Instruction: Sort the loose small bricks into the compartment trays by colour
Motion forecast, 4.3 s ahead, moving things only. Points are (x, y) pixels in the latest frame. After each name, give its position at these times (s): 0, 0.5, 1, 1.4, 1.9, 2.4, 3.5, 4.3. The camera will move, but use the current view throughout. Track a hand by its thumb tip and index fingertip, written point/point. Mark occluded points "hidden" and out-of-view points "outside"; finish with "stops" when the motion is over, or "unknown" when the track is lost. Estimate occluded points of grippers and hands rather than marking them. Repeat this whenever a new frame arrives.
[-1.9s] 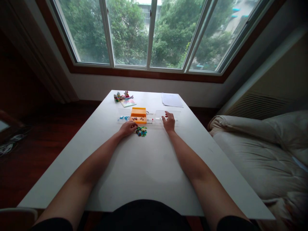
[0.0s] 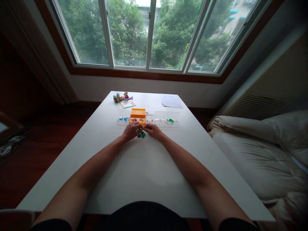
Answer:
small brown brick: hidden (140, 127) (141, 127) (133, 120) (133, 120) hidden hidden hidden
left hand: (142, 130)/(142, 130) (142, 129)/(142, 130) (142, 128)/(142, 129) (133, 120)/(134, 121) (132, 121)/(133, 121) (134, 124)/(135, 123) (139, 126)/(139, 125) (133, 120)/(133, 117)

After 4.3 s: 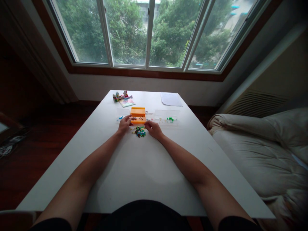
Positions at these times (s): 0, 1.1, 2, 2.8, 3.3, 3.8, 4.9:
small brown brick: hidden (137, 128) (135, 120) hidden hidden hidden hidden
small red brick: hidden hidden hidden hidden hidden (134, 129) (141, 123)
left hand: (132, 118)/(132, 116) (137, 132)/(137, 131) (135, 122)/(135, 122) (131, 127)/(133, 127) (134, 132)/(135, 130) (134, 130)/(135, 131) (142, 123)/(141, 123)

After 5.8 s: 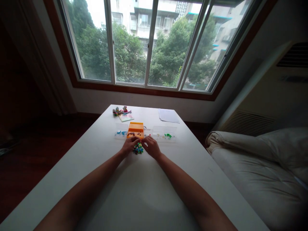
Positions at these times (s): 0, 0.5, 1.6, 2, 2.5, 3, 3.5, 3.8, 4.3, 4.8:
small red brick: (141, 140) (142, 141) (151, 136) (150, 136) hidden hidden hidden hidden hidden hidden
left hand: (141, 140)/(141, 141) (141, 142)/(142, 141) (128, 147)/(130, 146) (128, 145)/(130, 144) (141, 145)/(142, 145) (134, 142)/(136, 143) (130, 142)/(131, 142) (132, 143)/(134, 144) (136, 145)/(139, 145) (135, 144)/(137, 145)
right hand: (142, 142)/(142, 144) (142, 143)/(141, 144) (154, 138)/(152, 137) (153, 138)/(151, 137) (150, 140)/(148, 139) (146, 145)/(146, 147) (144, 150)/(144, 151) (147, 145)/(146, 145) (161, 134)/(159, 132) (154, 138)/(152, 137)

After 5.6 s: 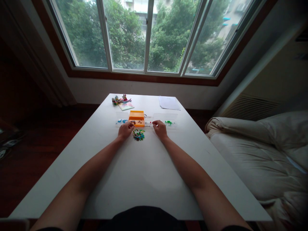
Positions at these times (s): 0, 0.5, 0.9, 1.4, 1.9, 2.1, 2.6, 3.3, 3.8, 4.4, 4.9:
small blue brick: (134, 125) (120, 121) hidden hidden hidden hidden hidden hidden hidden hidden hidden
small green brick: hidden hidden hidden hidden hidden (146, 129) (144, 131) (166, 120) (166, 120) hidden hidden
left hand: (133, 127)/(134, 127) (119, 120)/(120, 121) (124, 121)/(124, 122) (131, 126)/(131, 127) (132, 128)/(133, 129) (133, 129)/(133, 129) (135, 129)/(136, 130) (142, 134)/(145, 134) (142, 135)/(145, 134) (143, 136)/(146, 136) (128, 122)/(131, 122)
right hand: (155, 124)/(153, 124) (154, 125)/(151, 125) (146, 133)/(144, 134) (148, 134)/(144, 133) (146, 133)/(145, 133) (147, 132)/(146, 132) (144, 134)/(144, 133) (166, 120)/(166, 119) (167, 121)/(165, 119) (160, 123)/(157, 122) (153, 125)/(150, 125)

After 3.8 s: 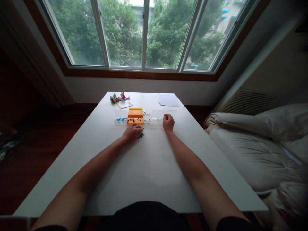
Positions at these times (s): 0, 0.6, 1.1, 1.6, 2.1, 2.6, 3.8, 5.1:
left hand: (141, 132)/(144, 132) (142, 133)/(145, 134) (127, 120)/(129, 120) (118, 120)/(120, 120) (121, 120)/(122, 121) (125, 121)/(126, 121) (130, 124)/(132, 123) (130, 124)/(132, 124)
right hand: (166, 117)/(164, 116) (158, 120)/(156, 119) (152, 123)/(149, 122) (142, 131)/(140, 129) (142, 131)/(140, 128) (141, 131)/(140, 130) stops

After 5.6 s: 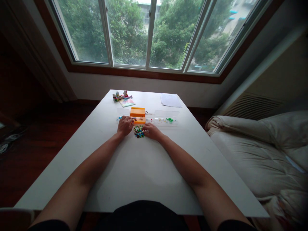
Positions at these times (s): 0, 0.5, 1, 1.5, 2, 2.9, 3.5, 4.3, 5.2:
left hand: (133, 123)/(135, 123) (133, 123)/(135, 122) (133, 123)/(135, 123) (133, 123)/(135, 123) (133, 123)/(134, 123) (133, 123)/(135, 123) (133, 123)/(135, 124) (133, 124)/(135, 124) (137, 127)/(139, 127)
right hand: (144, 132)/(142, 132) (144, 131)/(142, 131) (142, 130)/(143, 132) (142, 130)/(143, 132) (155, 119)/(154, 120) (147, 126)/(142, 124) (147, 127)/(143, 128) (146, 129)/(145, 130) (165, 119)/(163, 118)

